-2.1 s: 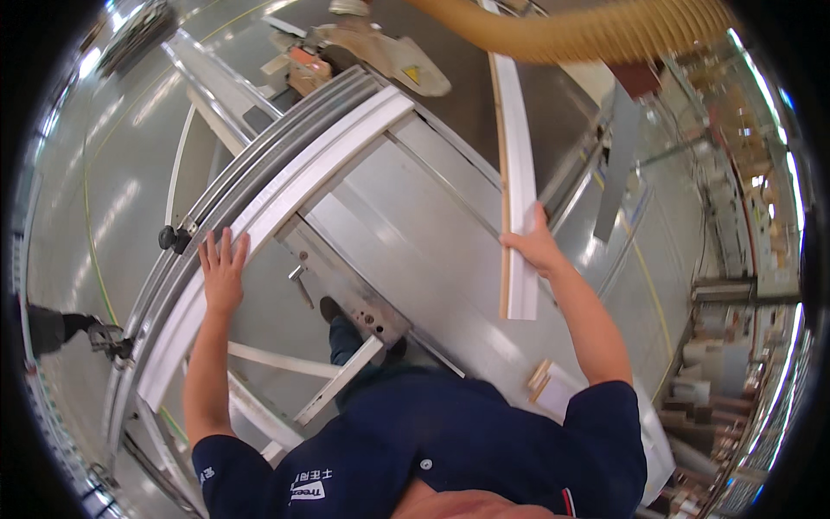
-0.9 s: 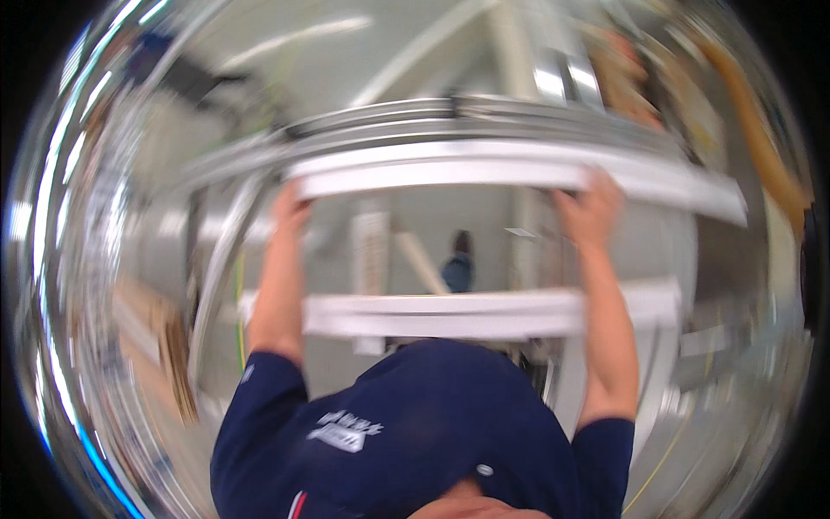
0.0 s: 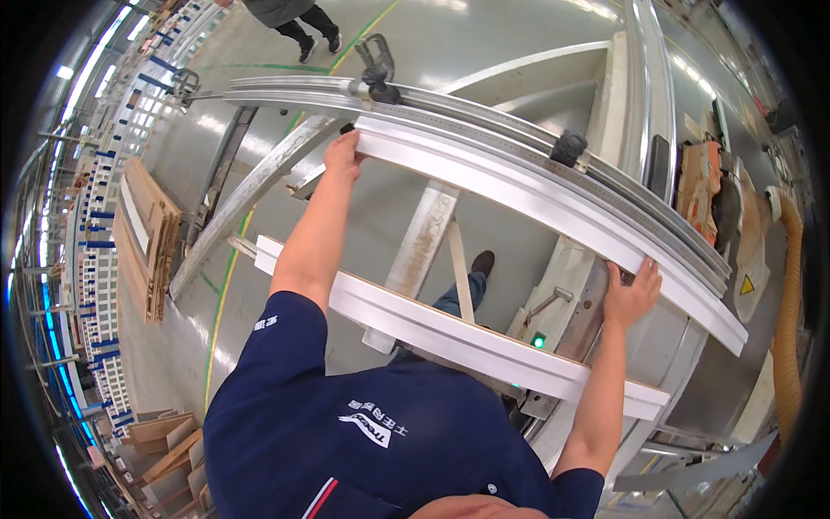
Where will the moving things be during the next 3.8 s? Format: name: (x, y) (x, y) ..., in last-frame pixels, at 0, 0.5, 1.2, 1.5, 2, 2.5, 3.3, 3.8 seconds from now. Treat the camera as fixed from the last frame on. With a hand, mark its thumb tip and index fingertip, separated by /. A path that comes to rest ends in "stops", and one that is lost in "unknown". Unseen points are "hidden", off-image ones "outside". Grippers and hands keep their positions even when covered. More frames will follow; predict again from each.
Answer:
white grooved molding board: (534, 197) (576, 198) (584, 199) (587, 201) (579, 196) (600, 211) (554, 179) (594, 212)
sliding saw carriage with aluminum fence: (534, 151) (534, 151) (534, 151) (534, 151) (534, 151) (541, 136) (561, 141) (545, 145)
left hand: (350, 128)/(350, 129) (338, 109)/(345, 114) (361, 116)/(374, 123) (375, 117)/(400, 120) (386, 115)/(372, 114) (563, 217)/(599, 163) (610, 197)/(619, 170) (586, 223)/(615, 183)
right hand: (611, 262)/(647, 255) (602, 241)/(641, 241) (598, 236)/(638, 234) (596, 236)/(635, 231) (593, 233)/(626, 225) (597, 236)/(627, 228) (621, 243)/(646, 232) (607, 247)/(632, 238)

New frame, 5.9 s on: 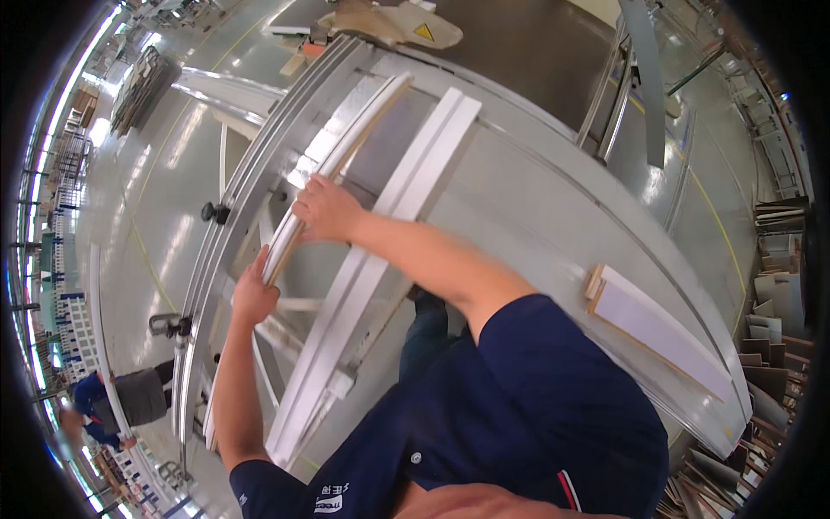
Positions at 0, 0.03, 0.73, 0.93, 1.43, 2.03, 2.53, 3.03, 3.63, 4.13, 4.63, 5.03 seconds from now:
white grooved molding board: (358, 279) (358, 279) (358, 279) (358, 279) (366, 258) (506, 317) (628, 408) (620, 365) hidden hidden hidden hidden
white grooved molding board: (290, 228) (291, 235) (356, 286) (356, 288) (369, 255) (563, 342) (675, 434) (645, 369) (612, 410) (612, 410) (612, 410) hidden
long rounded white trim strip: hidden hidden hidden hidden hidden hidden hidden hidden (177, 389) (177, 389) (199, 378) (202, 408)
sliding saw carriage with aluminum fence: (227, 227) (227, 227) (227, 227) (227, 227) (227, 227) (227, 227) (227, 227) (227, 227) (227, 227) (208, 239) (203, 233) (205, 245)
left hand: (270, 283)/(261, 245) (269, 292)/(262, 254) (328, 293)/(324, 297) (340, 315)/(316, 293) (327, 347)/(292, 315) (404, 393)/(387, 343) (567, 398)/(613, 366) (632, 369)/(649, 360) (462, 410)/(436, 395) (268, 438)/(229, 435) (211, 401)/(186, 387) (214, 392)/(200, 381)
right hand: (303, 239)/(301, 207) (302, 243)/(303, 212) (345, 249)/(363, 228) (357, 244)/(373, 224) (346, 280)/(371, 282) (483, 344)/(477, 317) (656, 403)/(645, 391) (674, 386)/(657, 382) (538, 372)/(540, 370) (316, 376)/(320, 361) (295, 404)/(306, 387) (306, 390)/(325, 380)

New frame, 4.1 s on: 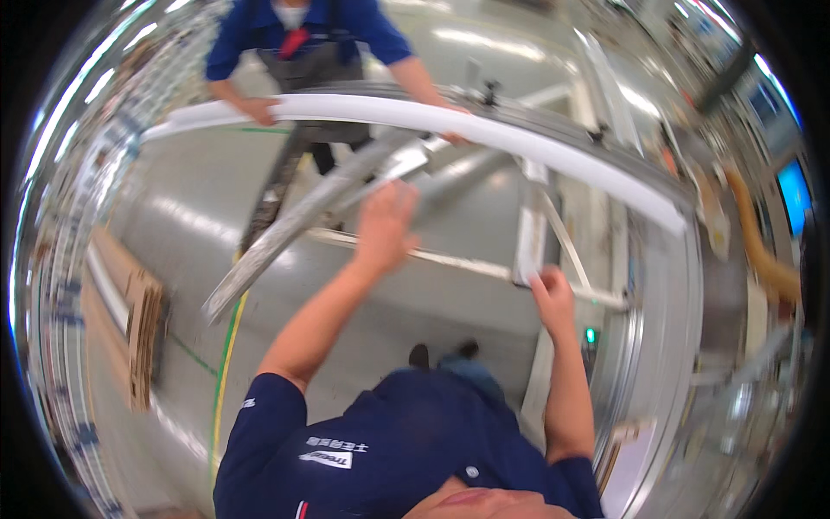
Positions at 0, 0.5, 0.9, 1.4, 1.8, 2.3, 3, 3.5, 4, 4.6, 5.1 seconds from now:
long rounded white trim strip: (396, 113) (419, 137) (366, 142) (369, 147) (367, 152) (363, 159) (383, 200) (374, 223) (367, 228) (335, 216) (335, 216)
long rounded white trim strip: hidden hidden (305, 90) (305, 90) (305, 90) (305, 90) (305, 90) (305, 90) (305, 90) (305, 90) (306, 151)
sliding saw carriage with aluminum fence: (584, 145) (575, 138) (594, 156) stops
left hand: (416, 239)/(413, 188) (387, 152)/(399, 117) (396, 154)/(404, 135) (394, 161)/(403, 140) (391, 165)/(402, 144) (390, 168)/(400, 147) (390, 201)/(396, 190) (387, 218)/(395, 196) (352, 205)/(351, 174) (325, 236)/(314, 205) (291, 253)/(277, 231)
right hand: (532, 281)/(540, 280) (426, 256)/(443, 262) (448, 265)/(463, 280) (450, 266)/(464, 282) (449, 268)/(464, 280) (481, 216)/(502, 194) (499, 234)/(503, 208) (493, 179)/(521, 136) (414, 95)/(411, 10) (374, 29)/outside (431, 184)/(434, 159)

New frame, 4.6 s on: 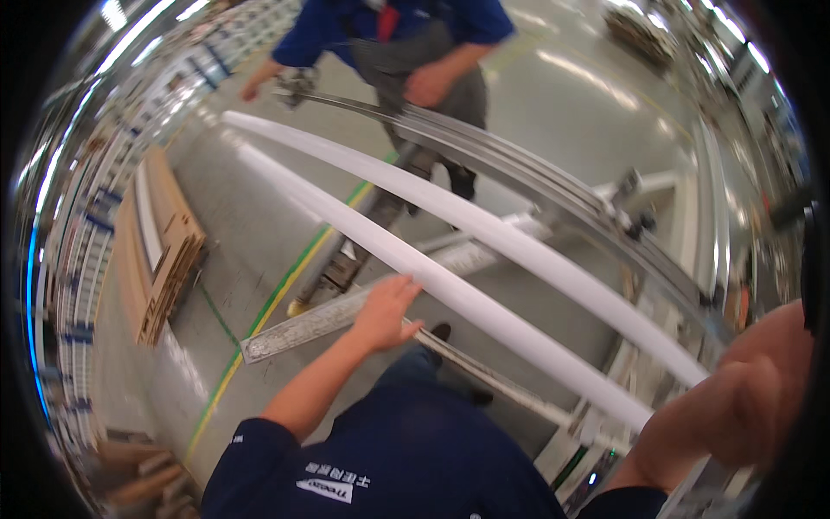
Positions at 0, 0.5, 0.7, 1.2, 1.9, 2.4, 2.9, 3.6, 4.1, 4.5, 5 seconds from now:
long rounded white trim strip: (434, 279) (434, 279) (434, 279) (434, 279) (531, 339) (555, 365) (541, 364) (562, 385) (586, 403) (595, 407) (642, 384)
long rounded white trim strip: (447, 205) (410, 181) (414, 182) (432, 201) (603, 313) (603, 313) (603, 313) (561, 300) (554, 326) (511, 332) (511, 332)
sliding saw carriage with aluminum fence: (694, 311) (694, 311) (694, 311) (694, 311) (694, 311) (694, 311) (682, 303) (688, 321) (692, 340) stops
left hand: (421, 318)/(419, 279) (372, 313)/(362, 281) (356, 304)/(348, 273) (353, 297)/(356, 264) (460, 333)/(494, 303) (460, 315)/(481, 300) (502, 349)/(517, 331) (578, 327)/(574, 295) (577, 355)/(583, 322) (534, 378)/(563, 335) (557, 343)/(579, 324)
right hand: (707, 315)/(774, 267) (546, 288)/(559, 261) (546, 287)/(562, 261) (535, 294)/(555, 267) (590, 394)/(616, 391) (633, 430)/(652, 430) (584, 443)/(593, 439) (578, 452)/(585, 451) (626, 425)/(630, 418) (660, 443)/(671, 431) (701, 426)/(711, 410)

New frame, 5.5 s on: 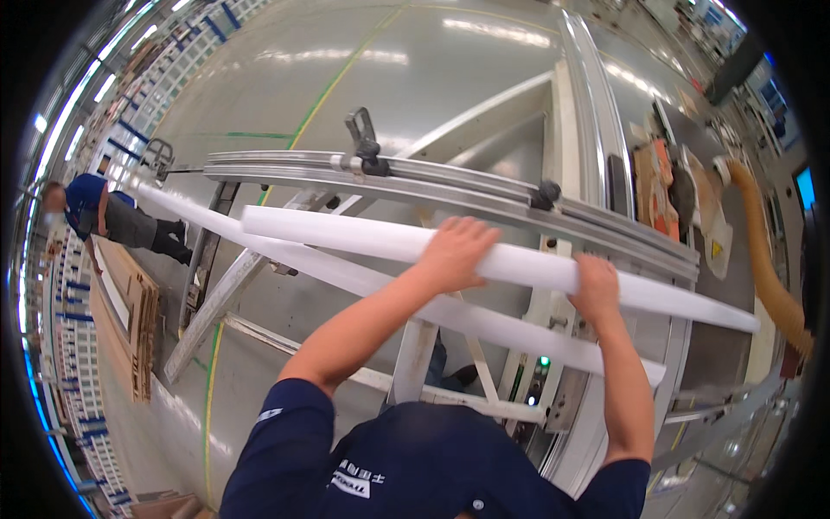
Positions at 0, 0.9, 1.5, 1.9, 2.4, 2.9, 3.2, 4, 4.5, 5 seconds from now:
long rounded white trim strip: (499, 262) (395, 241) (420, 237) (399, 232) (398, 225) (363, 223) (365, 227) (321, 248) (347, 276) (556, 318)
sliding saw carriage with aluminum fence: (532, 214) (532, 214) (532, 214) (532, 214) (532, 214) (532, 214) (498, 205) (524, 229) (524, 229) (513, 220)
left hand: (478, 278)/(489, 238) (327, 243)/(328, 214) (246, 216)/(250, 187) (222, 208)/(224, 192) (211, 195)/(211, 186) (251, 219)/(252, 188) (271, 229)/(267, 197) (293, 240)/(275, 220) (293, 250)/(277, 226) (489, 237)/(501, 177)
right hand: (578, 284)/(578, 259) (485, 269)/(485, 244) (418, 260)/(434, 227) (398, 249)/(411, 227) (352, 235)/(364, 208) (340, 233)/(351, 212) (516, 192)/(532, 197) (485, 307)/(501, 272) (469, 326)/(486, 288) (623, 275)/(652, 259)

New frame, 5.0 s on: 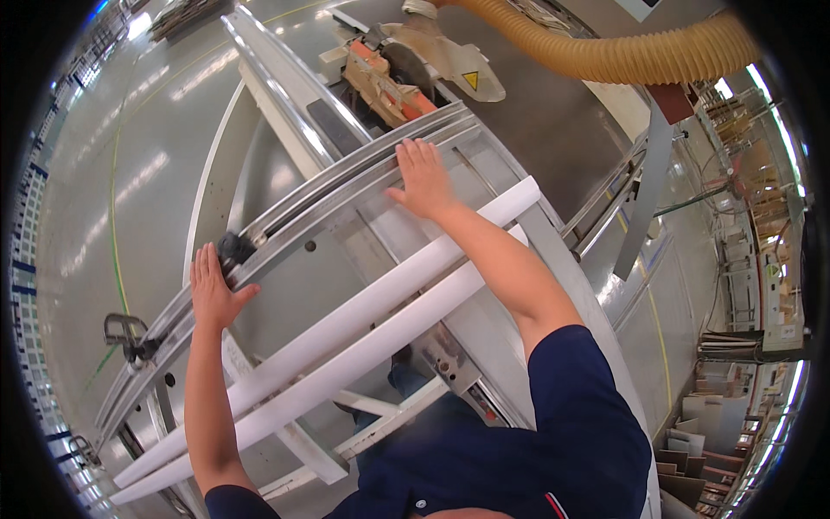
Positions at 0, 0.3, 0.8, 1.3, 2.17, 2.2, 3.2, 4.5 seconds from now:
long rounded white trim strip: (311, 344) (311, 344) (311, 344) (311, 344) (311, 344) (311, 344) (311, 344) (195, 386)
sliding saw carriage with aluminum fence: (246, 263) (271, 242) stops
fence stop with black knob: (235, 248) (263, 223) (355, 159) (298, 195) (323, 179) (323, 179) (331, 174) hidden
left hand: (252, 290)/(211, 243) (287, 254)/(258, 226) (376, 166)/(338, 172) (324, 200)/(289, 197) (343, 186)/(306, 186) (342, 187)/(305, 187) (299, 279)/(261, 260) (191, 428)/(175, 415)
right hand: (389, 189)/(401, 148) (407, 177)/(421, 140) (418, 170)/(422, 137) (419, 171)/(423, 139) (415, 172)/(420, 139) (414, 172)/(420, 139) (332, 173)/(339, 149) (272, 365)/(254, 338)

